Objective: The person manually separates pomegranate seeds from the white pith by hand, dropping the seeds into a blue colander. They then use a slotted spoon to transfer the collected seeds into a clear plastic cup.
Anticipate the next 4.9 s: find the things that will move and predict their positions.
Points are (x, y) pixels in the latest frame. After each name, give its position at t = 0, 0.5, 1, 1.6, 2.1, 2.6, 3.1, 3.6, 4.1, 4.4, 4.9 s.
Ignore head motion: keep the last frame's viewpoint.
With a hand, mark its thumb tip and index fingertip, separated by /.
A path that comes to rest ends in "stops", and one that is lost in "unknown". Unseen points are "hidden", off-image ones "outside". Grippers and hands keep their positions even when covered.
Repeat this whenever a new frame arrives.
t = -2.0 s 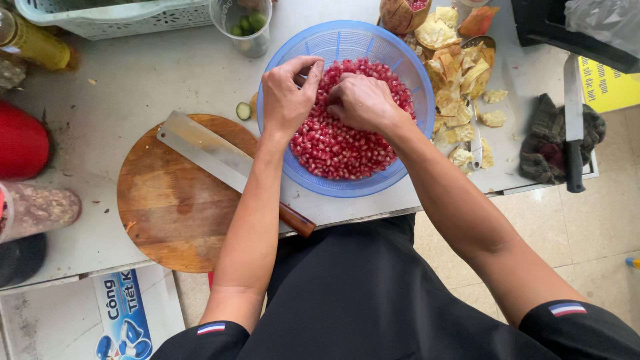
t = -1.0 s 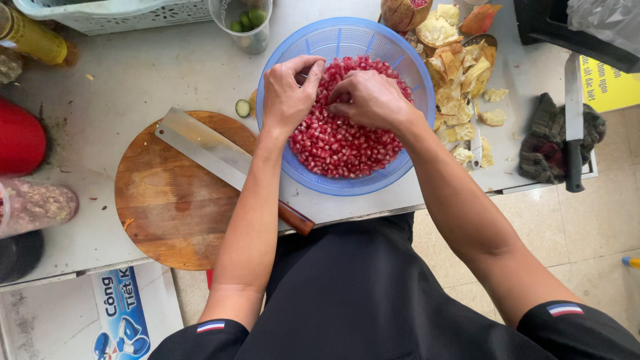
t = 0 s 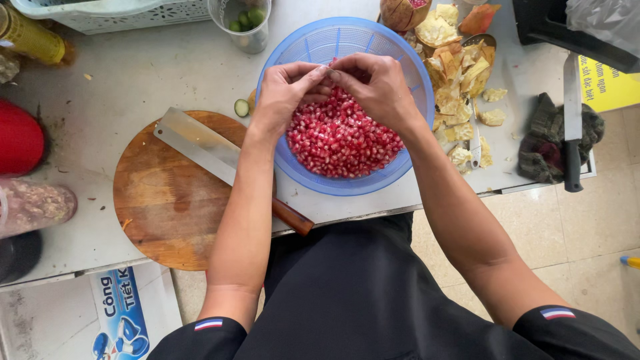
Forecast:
blue plastic colander: (345, 105) (345, 105) (345, 105) (345, 105) (345, 105) (345, 105) (355, 116) (372, 76) (358, 110) (355, 107) (365, 94)
left hand: (321, 68)/(328, 71) (315, 64)/(322, 59) (313, 62)/(317, 53) (328, 71)/(326, 62) (334, 75)/(332, 63) (288, 50)/(284, 41) (266, 91)/(259, 123) (256, 62)/(267, 62) (257, 82)/(270, 107) (256, 80)/(271, 101) (258, 70)/(272, 79)
right hand: (335, 72)/(333, 66) (332, 64)/(331, 65) (332, 64)/(325, 59) (334, 57)/(336, 60) (354, 54)/(348, 62) (457, 98)/(457, 91) (442, 104)/(440, 87) (484, 102)/(476, 78) (451, 105)/(434, 99) (445, 106)/(431, 100) (466, 96)/(447, 87)

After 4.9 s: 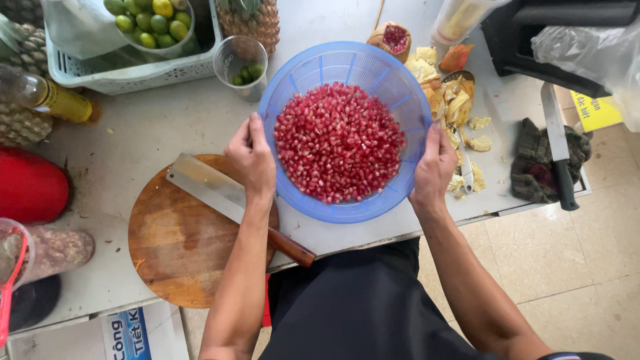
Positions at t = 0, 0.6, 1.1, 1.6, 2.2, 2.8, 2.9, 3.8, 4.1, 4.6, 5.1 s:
blue plastic colander: (345, 132) (349, 139) (359, 138) (339, 139) (324, 135) (330, 140) stops
left hand: (249, 117)/(263, 124) (260, 122)/(271, 132) (264, 128)/(279, 131) (252, 127)/(261, 144) (252, 120)/(243, 119) (329, 148)/(326, 135) (333, 145)/(331, 134) (303, 110)/(306, 103) (344, 91)/(345, 69) (410, 91)/(414, 65) (538, 76)/(561, 31)
right hand: (438, 128)/(420, 121) (437, 130)/(421, 126) (450, 123)/(432, 118) (424, 129)/(416, 117) (327, 178)/(327, 171) (339, 137)/(342, 138) (343, 135)/(345, 135) (450, 114)/(457, 104) (474, 113)/(473, 105) outside outside

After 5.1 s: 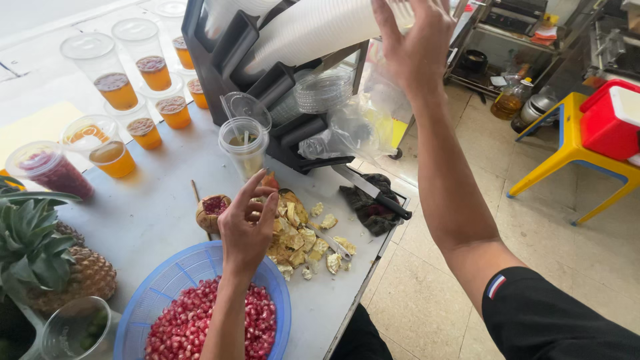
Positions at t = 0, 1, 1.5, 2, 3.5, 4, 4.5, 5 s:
metal slotted spoon: (320, 233) (320, 233) (320, 233) (320, 233) (257, 219) (212, 195) (212, 203) (202, 291)
stack of clear plastic cups: (398, 14) (278, 166) (185, 307) outside outside outside outside outside
left hand: (275, 196)/(263, 170) (299, 218)/(251, 180) (245, 271)/(168, 244) (190, 333)/(101, 329) (189, 342)/(115, 329) (192, 350)/(117, 337) (173, 358)/(101, 347) outside
right hand: outside (307, 171)/(303, 170) (219, 271)/(214, 259) (157, 347)/(148, 341) (290, 206)/(282, 204) (240, 211)/(228, 201) (248, 207)/(239, 199) (224, 296)/(210, 289)

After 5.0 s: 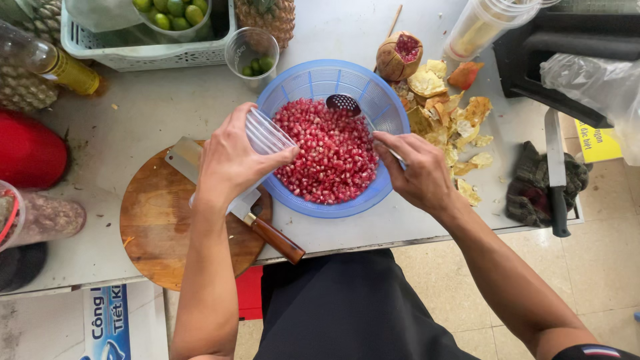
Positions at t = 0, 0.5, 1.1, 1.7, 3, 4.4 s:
metal slotted spoon: (370, 128) (399, 121) (396, 116) (391, 145) (356, 136) (377, 137)
stack of clear plastic cups: (250, 155) (268, 158) (260, 142) (261, 155) (243, 133) (241, 122)
left hand: (297, 153)/(251, 104) (329, 165)/(288, 101) (305, 134)/(237, 77) (315, 161)/(269, 98) (285, 131)/(215, 79) (281, 130)/(205, 80)
right hand: (377, 149)/(374, 133) (453, 103)/(431, 106) (416, 151)/(412, 133) (427, 128)/(411, 134) (381, 146)/(375, 135) (390, 155)/(384, 140)

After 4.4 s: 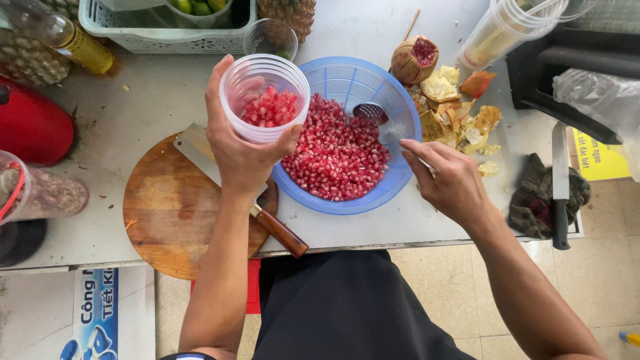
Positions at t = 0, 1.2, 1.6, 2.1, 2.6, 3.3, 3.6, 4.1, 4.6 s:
metal slotted spoon: (398, 138) (423, 122) (406, 113) (396, 138) (467, 91) (428, 115) (383, 153) (356, 167) (356, 167)
stack of clear plastic cups: (263, 112) (344, 100) (308, 98) (279, 105) (340, 107) (332, 105) (345, 112) (380, 124) (371, 94)
clear plastic cup of seeds: hidden hidden hidden hidden hidden hidden hidden (393, 111) (385, 76)
left hand: (302, 124)/(230, 67) (382, 127)/(328, 46) (345, 122)/(280, 53) (315, 123)/(251, 62) (375, 129)/(320, 53) (362, 132)/(309, 55) (380, 137)/(327, 62) (414, 155)/(368, 63) (402, 123)/(366, 15)
right hand: (405, 157)/(400, 142) (471, 166)/(467, 152) (419, 142)/(416, 122) (435, 128)/(418, 130) (555, 107)/(526, 98) (476, 124)/(464, 114) (407, 174)/(411, 161) (374, 145)/(421, 42) (375, 100)/outside

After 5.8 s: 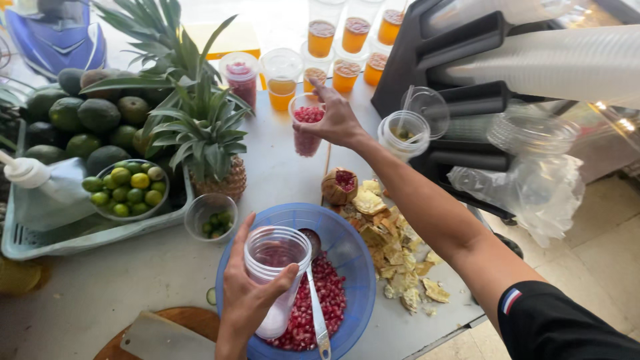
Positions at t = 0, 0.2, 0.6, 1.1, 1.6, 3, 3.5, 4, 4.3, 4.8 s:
stack of clear plastic cups: (276, 280) (267, 279) (248, 277) (235, 305) (230, 322) (237, 323) (240, 250) (265, 245) (281, 242) (353, 284)
clear plastic cup of seeds: (307, 124) (296, 123) (290, 121) (285, 147) (243, 327) (336, 291) (389, 126) (377, 96) (343, 114) (343, 114)
left hand: (297, 268)/(250, 217) (286, 270)/(244, 217) (244, 266)/(219, 222) (183, 297)/(201, 247) (166, 313)/(198, 255) (184, 301)/(216, 256) (230, 254)/(248, 232) (273, 212)/(283, 203) (280, 218)/(290, 199) (321, 271)/(317, 225)
right hand: (296, 126)/(312, 74) (289, 130)/(308, 76) (292, 142)/(321, 95) (292, 159)/(307, 118) (301, 307)/(277, 240) (303, 298)/(308, 230) (318, 141)/(346, 113) (312, 120)/(344, 97) (300, 138)/(339, 108) (492, 247)/(484, 241)

